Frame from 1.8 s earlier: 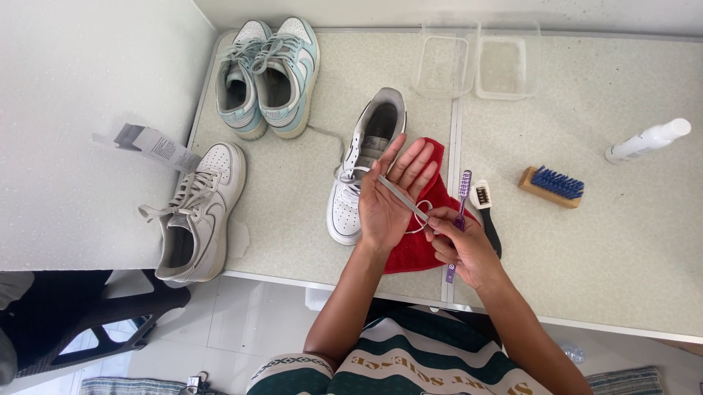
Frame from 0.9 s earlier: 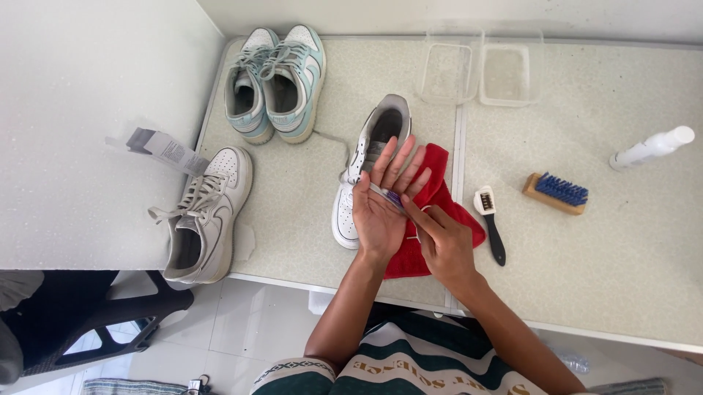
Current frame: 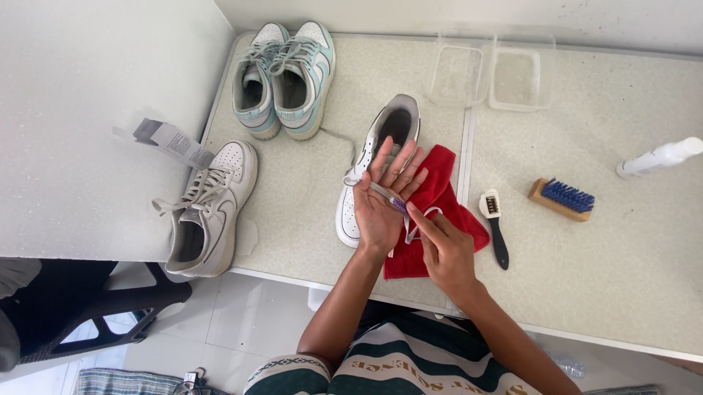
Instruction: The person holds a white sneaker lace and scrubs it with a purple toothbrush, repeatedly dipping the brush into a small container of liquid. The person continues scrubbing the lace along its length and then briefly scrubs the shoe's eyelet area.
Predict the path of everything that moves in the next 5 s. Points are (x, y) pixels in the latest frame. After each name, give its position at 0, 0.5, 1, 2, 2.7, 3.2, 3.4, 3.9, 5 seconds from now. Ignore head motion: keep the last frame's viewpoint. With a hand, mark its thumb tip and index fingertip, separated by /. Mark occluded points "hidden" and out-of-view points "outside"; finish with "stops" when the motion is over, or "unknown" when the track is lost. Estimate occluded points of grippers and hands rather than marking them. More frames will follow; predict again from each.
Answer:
purple toothbrush: (417, 219) (413, 209) (422, 218) (404, 198) (420, 222) (419, 210) (416, 211) (421, 214) (426, 214)
white shoelace: (390, 197) (389, 192) (390, 196) (383, 183) (388, 195) (393, 192) (391, 186) (391, 189) (397, 187)
left hand: (366, 173)/(389, 137) (373, 172)/(397, 134) (358, 164)/(379, 128) (373, 169)/(400, 133) (356, 164)/(381, 129) (373, 167)/(397, 134) (369, 161)/(395, 125) (360, 157)/(384, 120) (363, 155)/(383, 114)
right hand: (423, 226)/(408, 206) (416, 212)/(400, 194) (428, 223)/(412, 204) (411, 205)/(396, 185) (423, 230)/(411, 211) (423, 217)/(410, 196) (418, 216)/(406, 197) (421, 221)/(410, 202) (427, 218)/(416, 199)

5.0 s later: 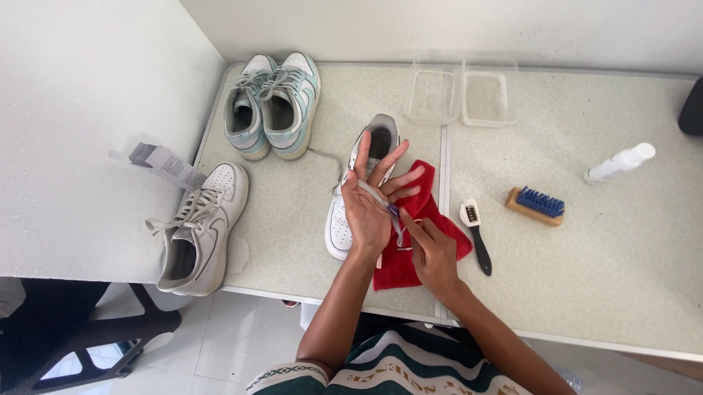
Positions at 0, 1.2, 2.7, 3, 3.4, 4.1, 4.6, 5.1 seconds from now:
purple toothbrush: (412, 227) (411, 225) (440, 249) (424, 246) (422, 239) (489, 227) (487, 225) (481, 224)
white shoelace: (381, 201) (378, 200) (392, 222) (382, 217) (380, 216) (412, 215) stops
left hand: (347, 172)/(364, 135) (345, 172)/(358, 137) (347, 178)/(370, 157) (343, 180)/(369, 155) (332, 178)/(358, 152) (363, 199)/(375, 150) (389, 206)/(393, 165) (377, 194)/(404, 178)
right hand: (413, 231)/(401, 213) (412, 230)/(398, 212) (435, 248)/(428, 242) (413, 245)/(407, 219) (405, 238)/(403, 228) (446, 232)/(444, 224) (451, 229)/(446, 223) (448, 222)/(443, 221)

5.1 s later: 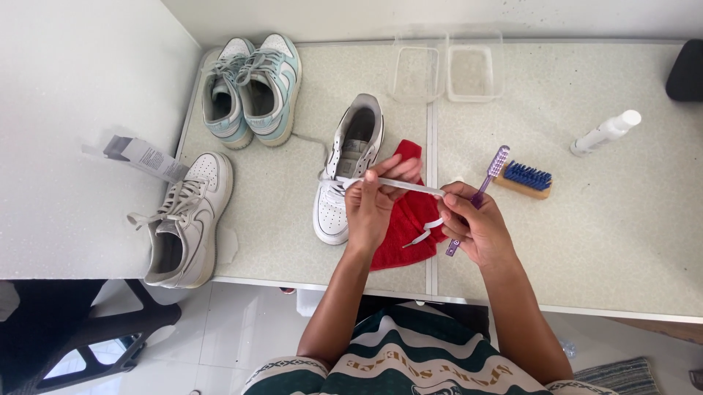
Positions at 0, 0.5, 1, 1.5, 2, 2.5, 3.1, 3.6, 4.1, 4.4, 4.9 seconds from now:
purple toothbrush: (478, 199) (449, 219) (455, 216) (426, 216) (398, 213) (400, 210) (403, 210) (411, 209) (398, 200) stops
white shoelace: (409, 187) (397, 204) (402, 195) (378, 203) (367, 192) (369, 189) (371, 186) (375, 187) (369, 185) (372, 183) (363, 184)
left hand: (371, 172)/(398, 155) (347, 161)/(351, 132) (361, 177)/(387, 157) (350, 159)/(372, 130) (344, 168)/(362, 133) (348, 170)/(362, 132) (342, 163)/(354, 122) (338, 163)/(345, 123) (351, 170)/(354, 129) (348, 167)/(350, 127) (332, 166)/(338, 125)
right hand: (444, 198)/(439, 197) (421, 217)/(415, 215) (433, 208)/(427, 209) (411, 222)/(418, 192) (403, 218)/(384, 202) (407, 218)/(388, 202) (409, 218)/(391, 198) (415, 217)/(397, 198) (401, 206)/(381, 190) stops

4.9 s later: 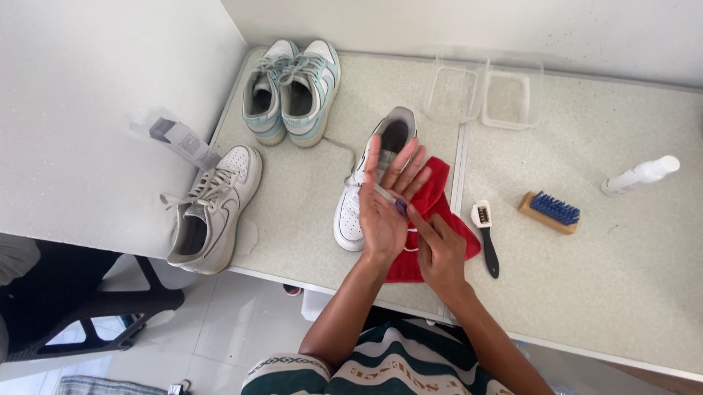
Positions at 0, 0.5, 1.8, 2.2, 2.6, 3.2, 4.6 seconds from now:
purple toothbrush: (418, 224) (421, 225) (479, 250) (502, 236) (520, 238) (475, 251) (605, 245)
white shoelace: (390, 197) (389, 199) (409, 199) (444, 205) (453, 200) (420, 215) (427, 216)
left hand: (363, 175)/(374, 136) (362, 175)/(369, 140) (332, 152)/(346, 125) (400, 196)/(420, 171) (424, 207)/(448, 208) (368, 175)/(393, 157) (372, 194)/(387, 176)
right hand: (424, 228)/(408, 209) (425, 233)/(412, 213) (444, 250)/(455, 203) (451, 234)/(479, 186) (474, 230)/(497, 185) (438, 252)/(442, 219) (566, 220)/(577, 202)

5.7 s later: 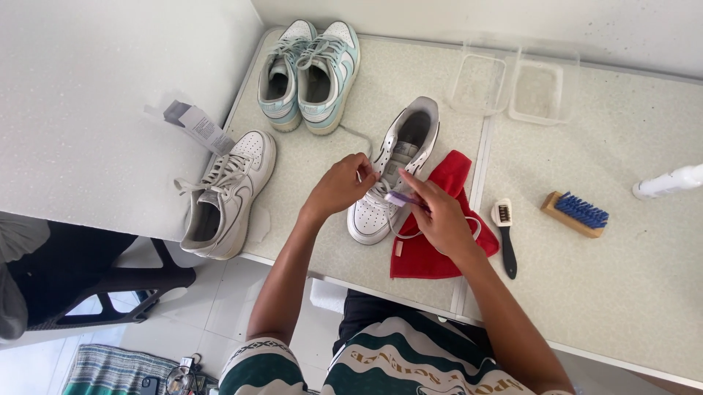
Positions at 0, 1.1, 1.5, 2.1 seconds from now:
purple toothbrush: (415, 203) (400, 185) (403, 180) (397, 181)
left hand: (377, 179)/(371, 177) (367, 178)/(363, 182) (356, 166)/(356, 168) (359, 250)/(364, 251)
right hand: (412, 202)/(402, 172) (394, 190)/(385, 174) (395, 183)/(396, 177) (387, 187)/(390, 182)

